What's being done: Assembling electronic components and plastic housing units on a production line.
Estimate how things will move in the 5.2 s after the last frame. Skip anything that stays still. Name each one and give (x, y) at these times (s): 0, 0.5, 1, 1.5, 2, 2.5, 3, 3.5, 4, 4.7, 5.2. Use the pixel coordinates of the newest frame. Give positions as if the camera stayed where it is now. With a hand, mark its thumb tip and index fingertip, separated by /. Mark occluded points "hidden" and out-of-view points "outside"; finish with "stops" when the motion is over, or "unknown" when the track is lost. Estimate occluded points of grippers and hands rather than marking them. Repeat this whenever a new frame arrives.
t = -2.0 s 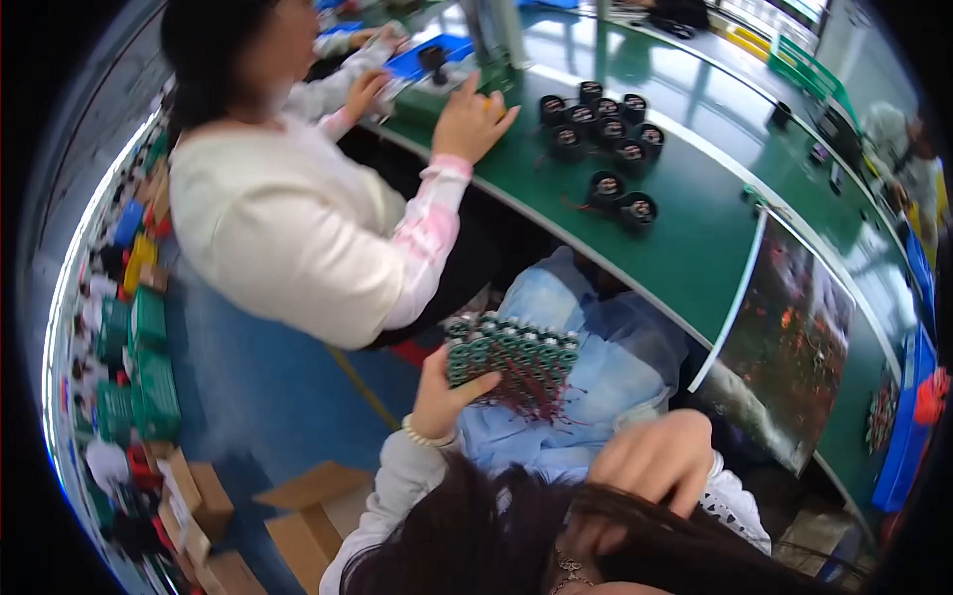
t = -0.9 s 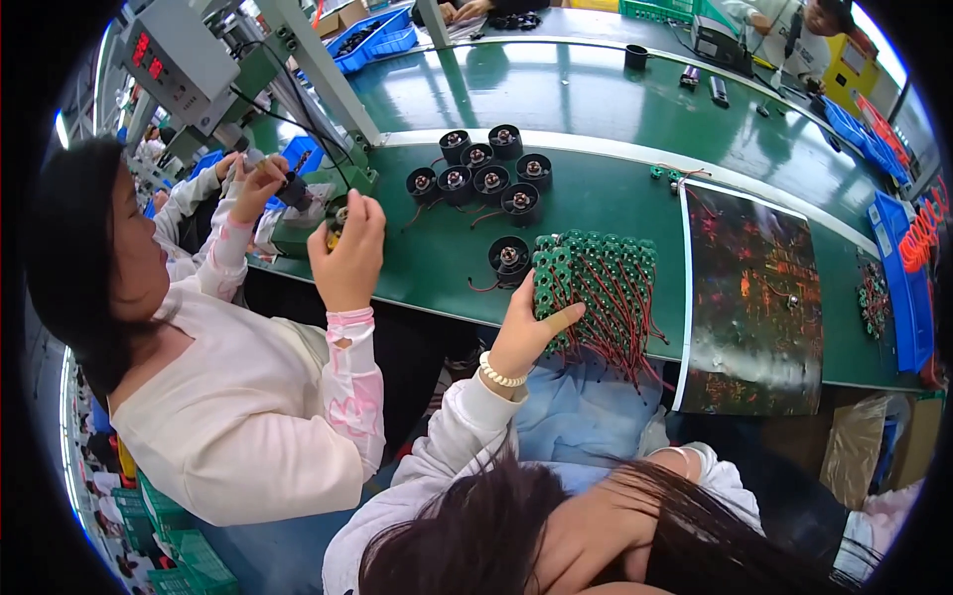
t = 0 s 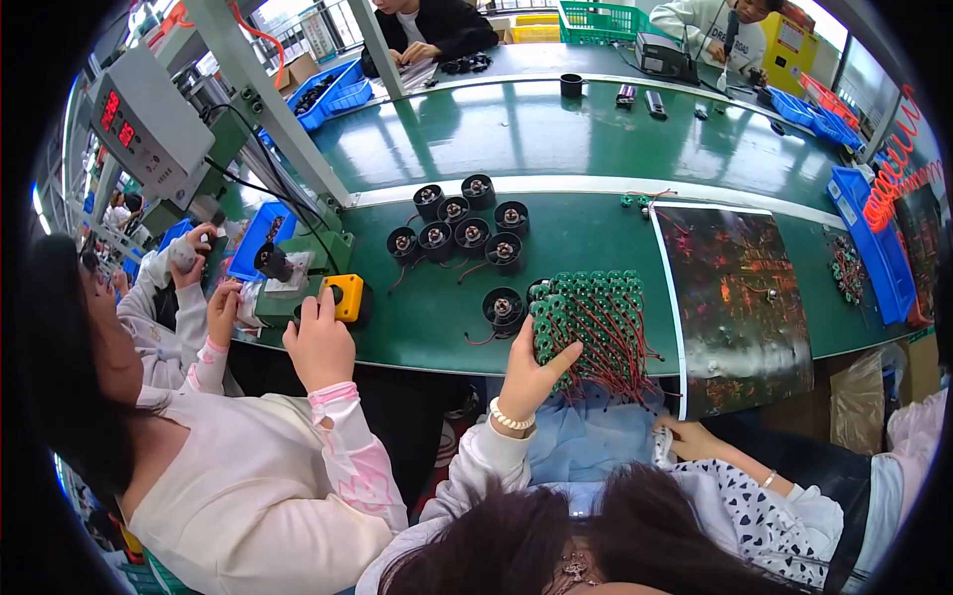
large green circuit board panel with red wires: (600, 318) (602, 318) (633, 317) (696, 286) (669, 303) (677, 270) (687, 287) stops
bunch of small green wired circuit boards: (546, 318) (544, 315) (570, 302) (564, 302) (512, 302) (525, 301) (591, 319) (592, 324) (581, 328) (577, 323) (573, 321)
left hand: (577, 349)/(561, 312) (575, 348)/(560, 313) (598, 330)/(584, 298) (593, 311)/(589, 275) (538, 306)/(533, 276) (538, 306)/(536, 292) (588, 331)/(591, 299) (595, 336)/(592, 299) (576, 328)/(579, 307) (573, 318)/(573, 301) (565, 313)/(566, 300)
right hand: (663, 452)/(651, 435) (551, 464)/(533, 454) (689, 333)/(691, 285) (712, 270)/(702, 261) (705, 289)/(689, 279) (695, 260)/(696, 255) (606, 305)/(589, 284) (613, 307)/(606, 309) (601, 316)/(608, 318) (602, 308)/(593, 314) (590, 303)/(582, 314)

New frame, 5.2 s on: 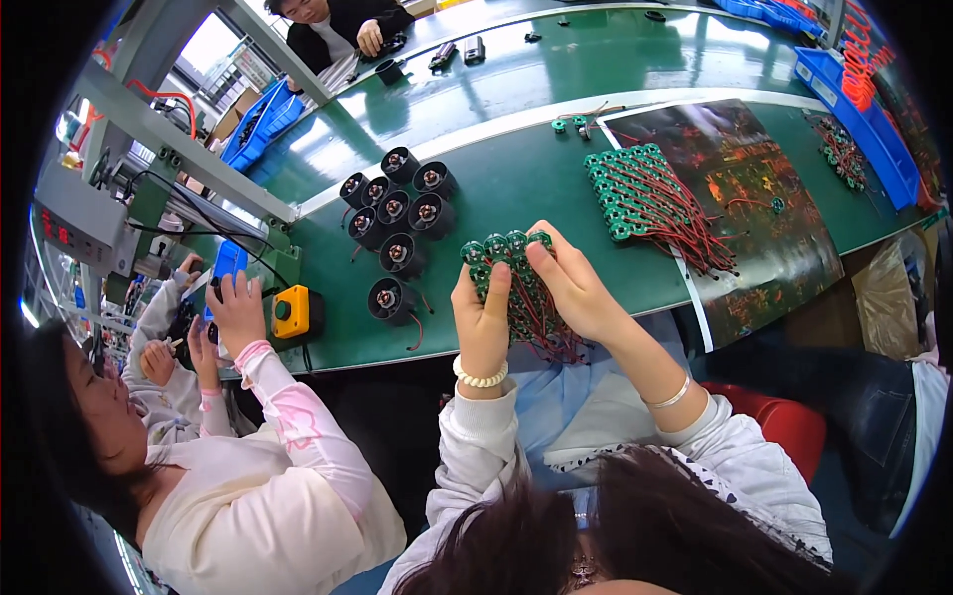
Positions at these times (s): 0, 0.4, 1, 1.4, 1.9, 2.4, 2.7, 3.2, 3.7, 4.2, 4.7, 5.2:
bunch of small green wired circuit boards: (514, 272) (520, 273) (524, 271) (529, 276) (525, 278) (509, 267) (505, 267) (493, 289) (533, 314) (526, 313) (539, 309) (520, 258)
left hand: (502, 265)/(503, 251) (513, 268)/(514, 255) (490, 268)/(506, 275) (490, 272)/(503, 286) (484, 268)/(499, 277) (501, 277)/(479, 229) (521, 288)/(484, 226) (542, 303)/(498, 251) (559, 322)/(538, 248) (551, 306)/(568, 264) (548, 304)/(575, 246) (562, 256)/(496, 214)
right hand: (525, 247)/(522, 261) (529, 250)/(529, 262) (513, 285)/(523, 262) (514, 298)/(528, 272) (513, 296)/(527, 265) (512, 277)/(515, 258) (511, 287)/(510, 255) (527, 352)/(511, 275) (508, 311)/(503, 273) (494, 304)/(522, 269) (490, 265)/(533, 245) (455, 242)/(503, 228)

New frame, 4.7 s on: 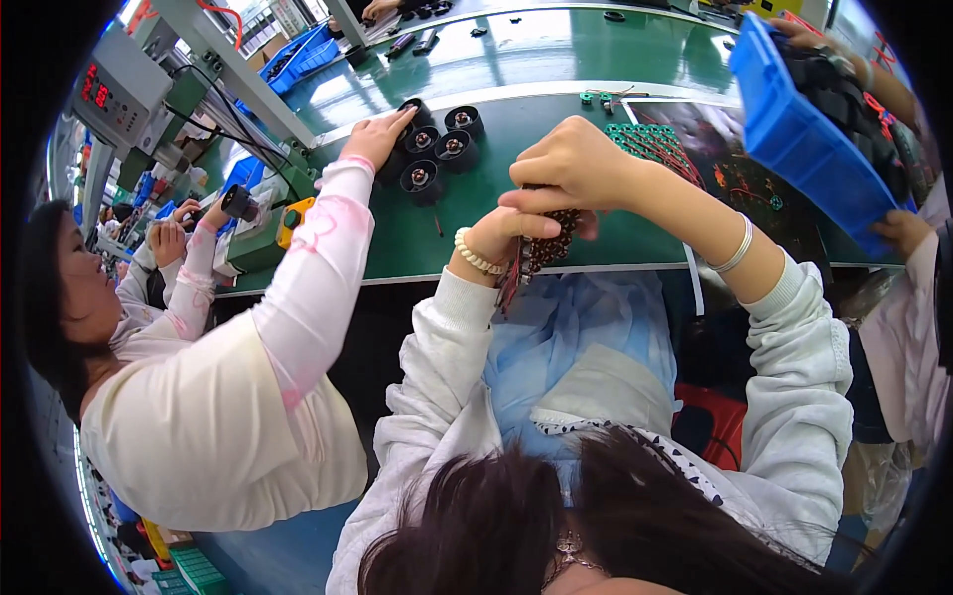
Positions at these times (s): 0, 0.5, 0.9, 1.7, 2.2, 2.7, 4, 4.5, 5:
bunch of small green wired circuit boards: (548, 238) (536, 193) (525, 202) (527, 193) (532, 192) (542, 189) (540, 192) (539, 191) (533, 179)
left hand: (557, 232)/(588, 189) (574, 201)/(520, 151) (563, 182)/(511, 152) (554, 193)/(510, 159) (559, 206)/(519, 172) (568, 208)/(524, 173) (566, 204)/(524, 170) (565, 204)/(514, 161) (554, 196)/(485, 136)
right hand: (509, 189)/(551, 179) (481, 163)/(525, 162) (468, 163)/(513, 157) (491, 157)/(534, 168) (506, 158)/(540, 160) (519, 143)/(530, 167) (516, 149)/(528, 169) (515, 153)/(534, 172) (510, 181)/(519, 164)

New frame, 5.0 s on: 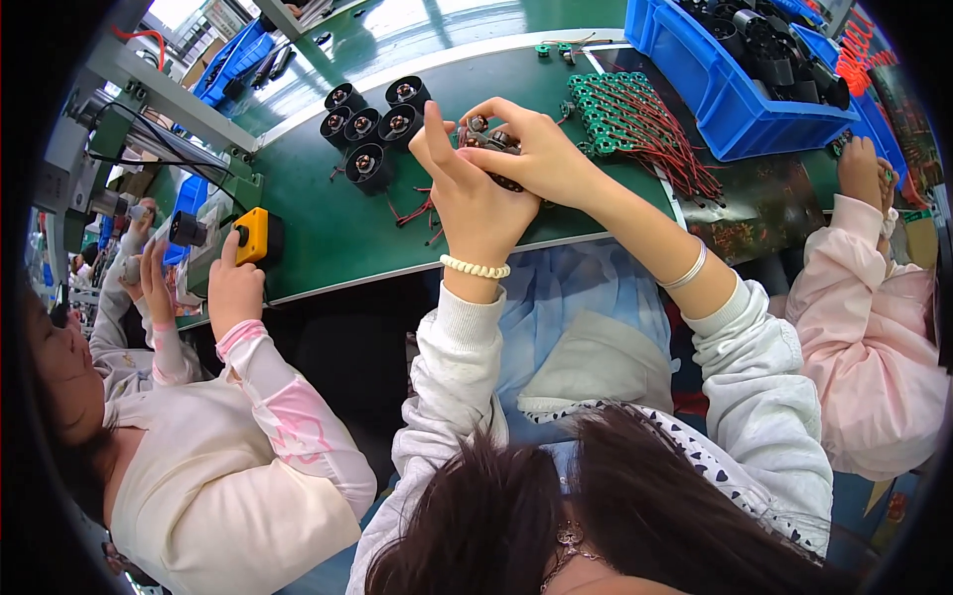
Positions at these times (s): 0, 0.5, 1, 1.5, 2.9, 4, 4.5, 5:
bunch of small green wired circuit boards: (491, 149) (502, 125) (510, 134) (490, 152) (477, 134) (488, 110) (515, 135) (562, 124)
left hand: (518, 164)/(428, 108) (529, 157)/(440, 89) (453, 98)/(484, 111) (436, 110)/(469, 126) (380, 107)/(413, 96) (428, 35)/(434, 35) (476, 82)/(477, 73) (495, 227)/(487, 192)
right hand: (464, 155)/(473, 134) (492, 111)/(489, 97) (480, 115)/(482, 113) (491, 100)/(469, 114) (457, 134)/(460, 113) (465, 104)/(464, 90) (503, 109)/(505, 91) (528, 217)/(522, 202)

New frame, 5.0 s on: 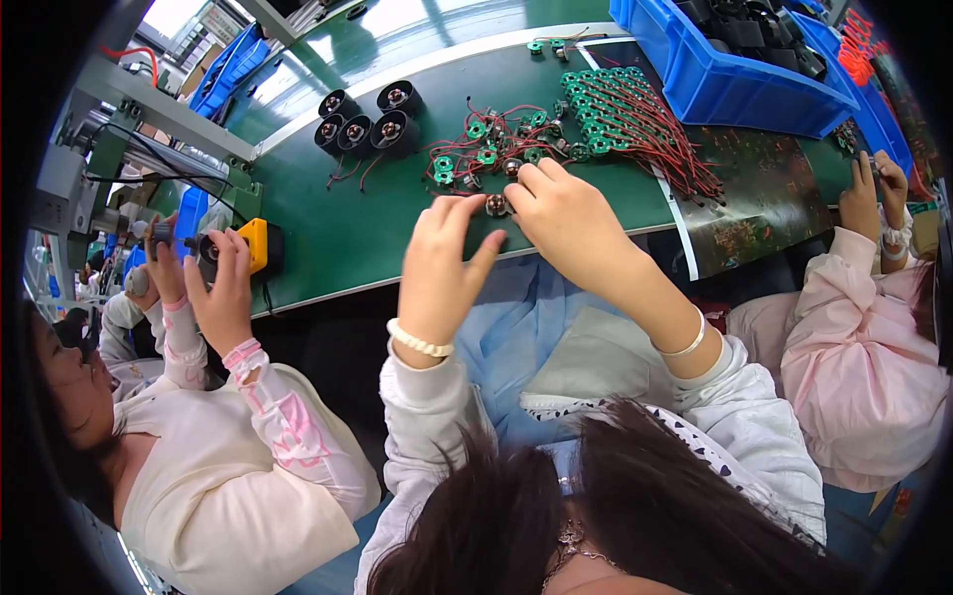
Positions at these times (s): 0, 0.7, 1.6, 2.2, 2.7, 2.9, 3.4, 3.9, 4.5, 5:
large green circuit board panel with red wires: (610, 110) (610, 110) (610, 110) (610, 110) (610, 110) (610, 110) (613, 119) (644, 121) (448, 44) (471, 61)
left hand: (489, 227)/(479, 193) (494, 223)/(495, 200) (554, 157)/(498, 89) (437, 109)/(418, 87) (443, 124)/(412, 86) (578, 189)/(563, 127) (614, 119)/(584, 77) (664, 97)/(620, 66) (446, 9)/(442, 23) (450, 52)/(434, 55)
right hand: (522, 215)/(516, 201) (525, 227)/(515, 210) (553, 64)/(553, 54) outside outside outside outside stops

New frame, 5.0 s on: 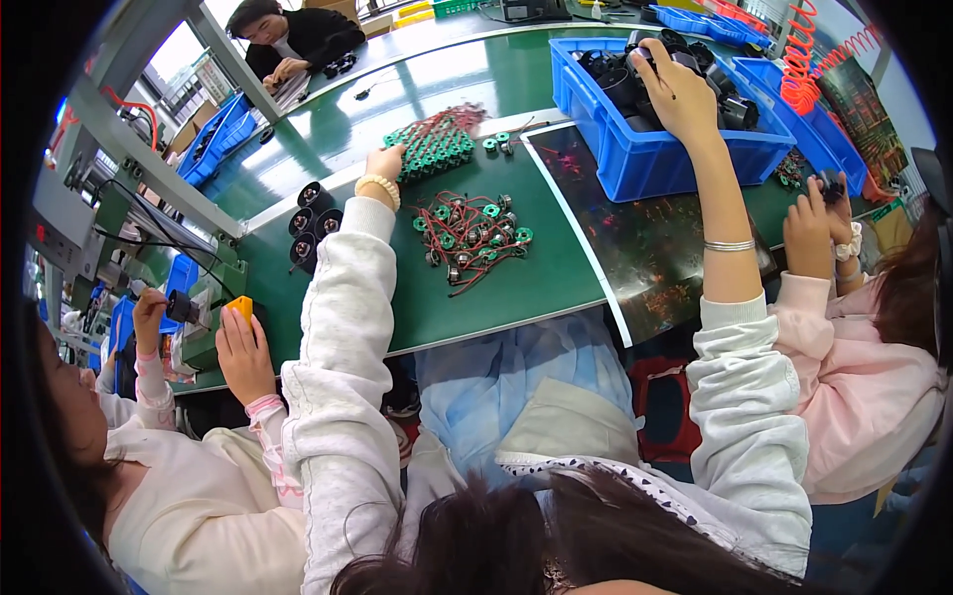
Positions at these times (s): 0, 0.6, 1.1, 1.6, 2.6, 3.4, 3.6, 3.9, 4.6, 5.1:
black round plastic fan housing: hidden hidden hidden (606, 91) (435, 323) (463, 348) (468, 353) (473, 359) (492, 363) (507, 375)
black round plastic fan housing: hidden hidden (642, 55) (630, 40) (582, 259) (571, 269) stops
single copper coil board with red wire: hidden hidden hidden hidden hidden (561, 364) (557, 347) (565, 351) (546, 364) (533, 373)
left hand: (409, 144)/(395, 145) (459, 187)/(426, 146) (541, 245)/(505, 191) (541, 249)/(474, 169) (466, 339)/(416, 295) (474, 370)/(461, 317) (482, 381)/(470, 325) (489, 391)/(482, 336) (489, 388)/(495, 341) (504, 399)/(495, 351)
right hand: (632, 57)/(641, 44) (637, 59)/(647, 43) (628, 58)/(642, 38) (632, 34)/(641, 21) (580, 280)/(594, 239) (526, 373)/(517, 356) (522, 352)/(516, 335) (522, 353)/(515, 340) (512, 381)/(506, 376) (525, 384)/(527, 369)

